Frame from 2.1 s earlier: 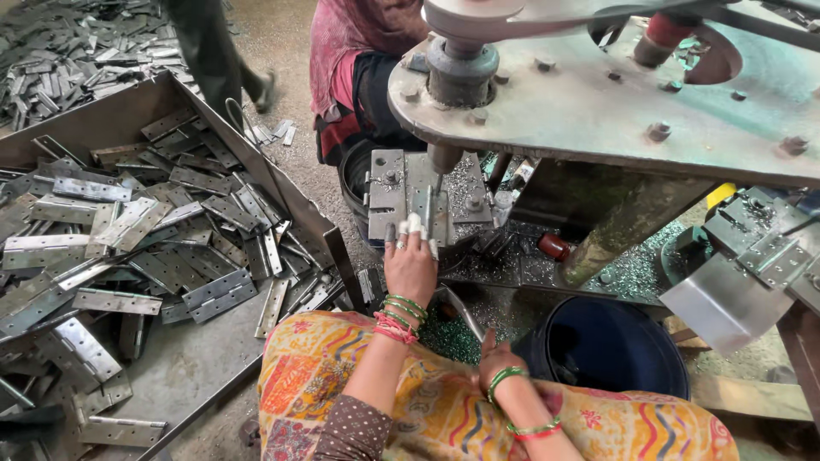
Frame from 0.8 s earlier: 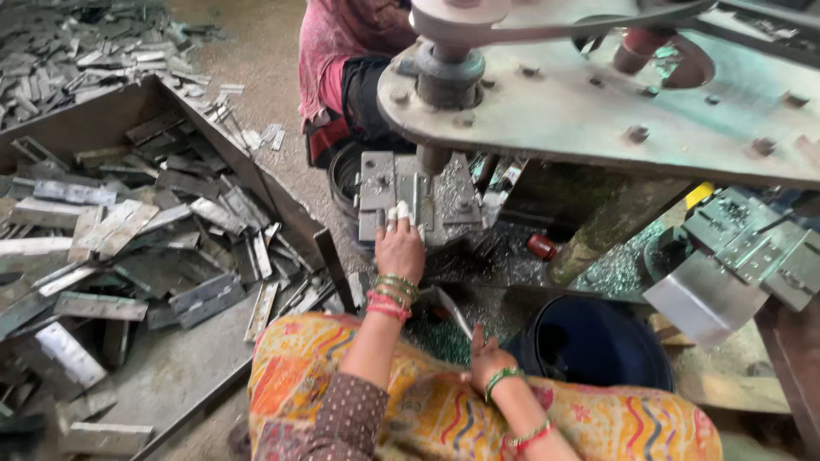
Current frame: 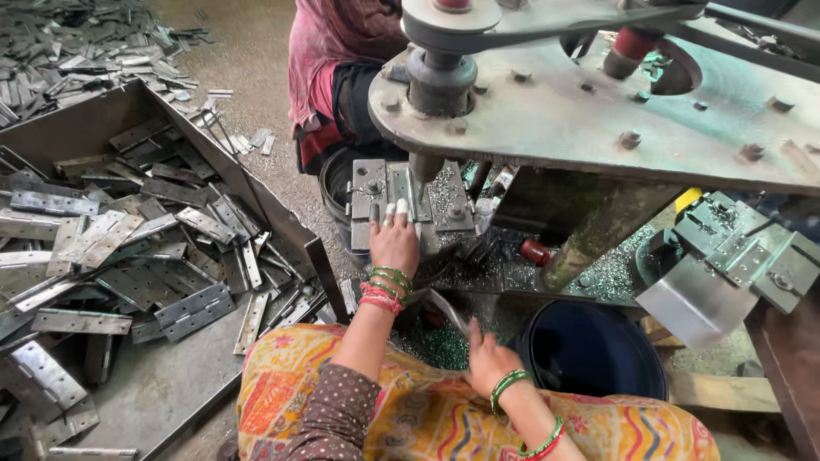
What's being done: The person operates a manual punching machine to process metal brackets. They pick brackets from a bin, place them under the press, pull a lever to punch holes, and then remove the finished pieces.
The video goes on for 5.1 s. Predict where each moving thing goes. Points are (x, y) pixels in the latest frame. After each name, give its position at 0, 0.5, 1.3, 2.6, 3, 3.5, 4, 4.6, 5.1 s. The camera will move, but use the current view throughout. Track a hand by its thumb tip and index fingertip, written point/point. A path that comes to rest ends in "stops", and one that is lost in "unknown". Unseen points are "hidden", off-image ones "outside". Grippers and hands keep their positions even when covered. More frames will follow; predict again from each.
steel hinge bracket: (407, 195) (408, 187) (427, 264) (409, 221) (411, 224) (408, 211) (408, 209) (408, 196) (402, 182)
left hand: (409, 232)/(408, 229) (408, 218)/(408, 217) (419, 262)/(408, 252) (410, 250)/(398, 233) (407, 257)/(404, 241) (407, 241)/(402, 235) (409, 244)/(403, 233) (412, 235)/(406, 229) (405, 228)/(406, 225)
right hand: (460, 376)/(479, 316) (461, 388)/(481, 331) (459, 325)/(492, 291) (463, 370)/(477, 327) (464, 356)/(483, 322) (460, 366)/(480, 324) (458, 377)/(480, 327) stops

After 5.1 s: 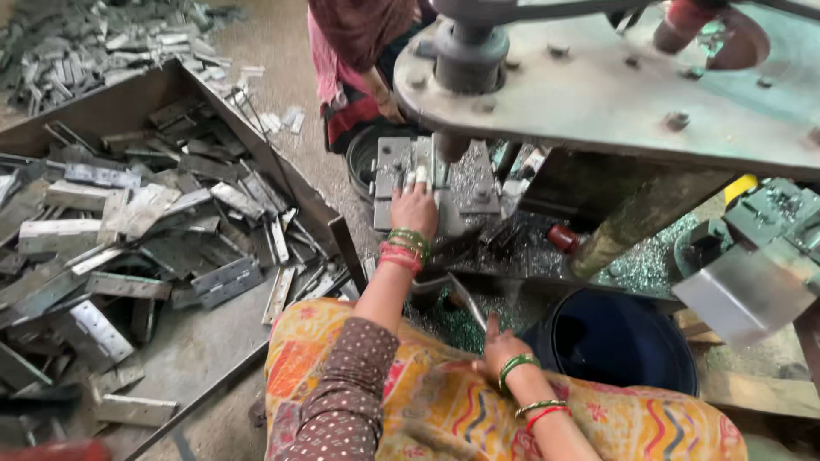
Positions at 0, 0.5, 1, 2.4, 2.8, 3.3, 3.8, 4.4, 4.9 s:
steel hinge bracket: (227, 282) (227, 282) (224, 289) (432, 210) (434, 205) (431, 200) (433, 184) (432, 175) (434, 201)
left hand: (430, 213)/(431, 210) (284, 256)/(278, 240) (215, 299)/(221, 285) (443, 242)/(430, 225) (439, 241)/(429, 227) (431, 228)/(427, 221) (435, 220)/(432, 215) (430, 209)/(428, 205) (435, 243)/(432, 235)
right hand: (477, 369)/(498, 318) (474, 312)/(480, 299) (487, 312)/(489, 305) (479, 320)/(486, 303) (481, 369)/(498, 320) (478, 378)/(499, 322) (473, 383)/(497, 316) (475, 384)/(499, 319) (481, 322)/(499, 290)

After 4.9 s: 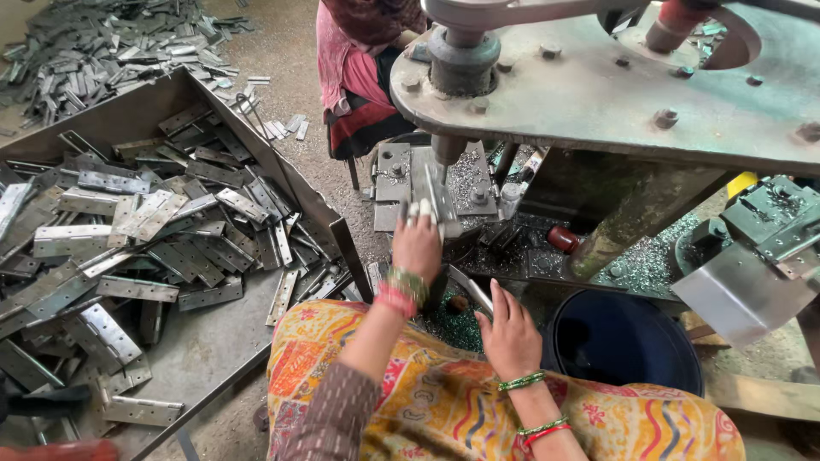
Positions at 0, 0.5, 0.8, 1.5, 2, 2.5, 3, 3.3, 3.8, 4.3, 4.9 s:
steel hinge bracket: (430, 195) (444, 210) (421, 209) (431, 209) (431, 189) (433, 180) (433, 174) (432, 165) stops
steel hinge bracket: (277, 246) (277, 246) (277, 246) (277, 246) (277, 246) (277, 246) (277, 246) (277, 246) (277, 246) (277, 251) (362, 250)
left hand: (432, 235)/(430, 228) (432, 219)/(426, 216) (425, 221)/(423, 206) (431, 229)/(424, 215) (431, 217)/(427, 207) (436, 211)/(432, 203) (435, 210)/(432, 204) (433, 202)/(429, 195) (329, 233)/(322, 223) (269, 266)/(243, 263) (329, 278)/(321, 254)
right hand: (478, 313)/(495, 280) (475, 309)/(495, 279) (474, 309)/(493, 278) (478, 369)/(496, 308) (480, 347)/(499, 296) (475, 327)/(497, 286) (478, 344)/(496, 290) (474, 372)/(495, 307) (471, 307)/(477, 291) (476, 305)/(480, 297) (473, 313)/(481, 301)

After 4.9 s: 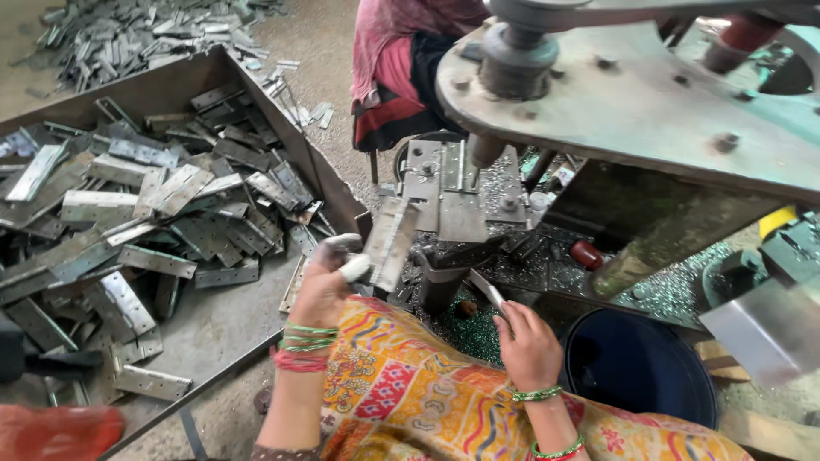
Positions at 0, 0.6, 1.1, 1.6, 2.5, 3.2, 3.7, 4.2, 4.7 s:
metal press lever: (488, 291) (496, 288) (492, 302) (498, 294) (496, 302) (495, 303) (493, 305) (489, 314) (503, 294)
steel hinge bracket: (391, 242) (467, 218) (453, 171) (457, 178) (468, 193) (467, 184) (469, 171) (464, 171) (470, 216)
left hand: (356, 266)/(350, 242) (473, 248)/(463, 229) (442, 220)/(434, 207) (439, 182)/(437, 171) (465, 222)/(460, 211) (469, 217)/(459, 208) (471, 215)/(464, 205) (460, 202)/(460, 199) (464, 251)/(465, 234)
right hand: (497, 316)/(506, 305) (504, 315)/(512, 302) (493, 365)/(520, 314) (504, 336)/(524, 303) (496, 366)/(524, 309) (492, 368)/(521, 312) (490, 373)/(520, 312) (493, 381)/(519, 323) (504, 313)/(535, 282)

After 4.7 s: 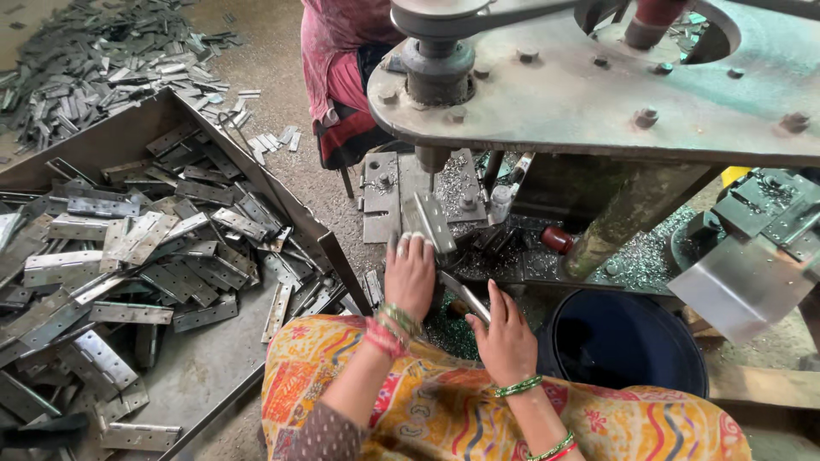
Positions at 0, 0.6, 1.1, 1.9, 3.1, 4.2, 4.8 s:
steel hinge bracket: (427, 223) (415, 205) (414, 224) (424, 215) (422, 187) (420, 175) (409, 175)
left hand: (425, 259)/(424, 242) (412, 222)/(413, 213) (416, 259)/(404, 237) (431, 247)/(421, 230) (425, 222)/(422, 217) (419, 215)/(417, 213) (407, 234)/(401, 226)
right hand: (469, 314)/(493, 280) (471, 314)/(491, 287) (471, 311)/(481, 292) (479, 337)/(496, 301) (469, 336)/(489, 289) (476, 349)/(486, 298) (471, 354)/(481, 312)

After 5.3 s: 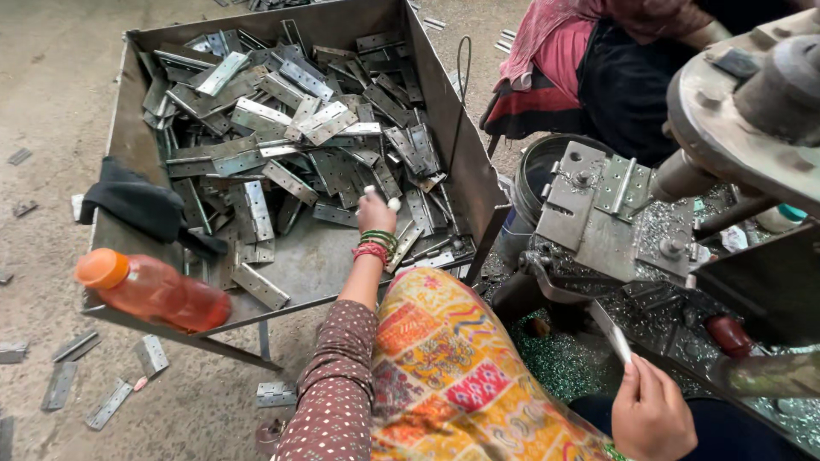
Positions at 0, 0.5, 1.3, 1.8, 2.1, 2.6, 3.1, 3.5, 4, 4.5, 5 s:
metal press lever: (609, 329) (611, 334) (633, 344) (630, 342) (613, 347) (617, 337) (617, 338) (604, 346) (601, 355) (633, 346) (639, 348)
tarnished steel hinge bracket: (383, 187) (384, 192) (601, 253) (621, 240) (626, 233) (619, 225) (628, 216) (641, 198) (639, 191) (625, 244) (637, 240)
left hand: (392, 204)/(372, 192) (376, 202)/(371, 192) (556, 258)/(543, 222) (610, 284)/(606, 258) (609, 268)/(604, 249) (602, 253)/(601, 242) (606, 251)/(604, 242) (612, 249)/(608, 245) (613, 229)/(612, 226) (600, 284)/(601, 275) (635, 257)/(632, 252)
right hand: (632, 362)/(635, 361) (634, 363)/(635, 363) (635, 370)/(644, 365) (631, 370)/(643, 363) (602, 399)/(645, 375) (602, 383)/(648, 356) (599, 392)/(651, 360) (577, 405)/(635, 368) (569, 428)/(636, 386) (621, 373)/(664, 355) (629, 375)/(667, 355)

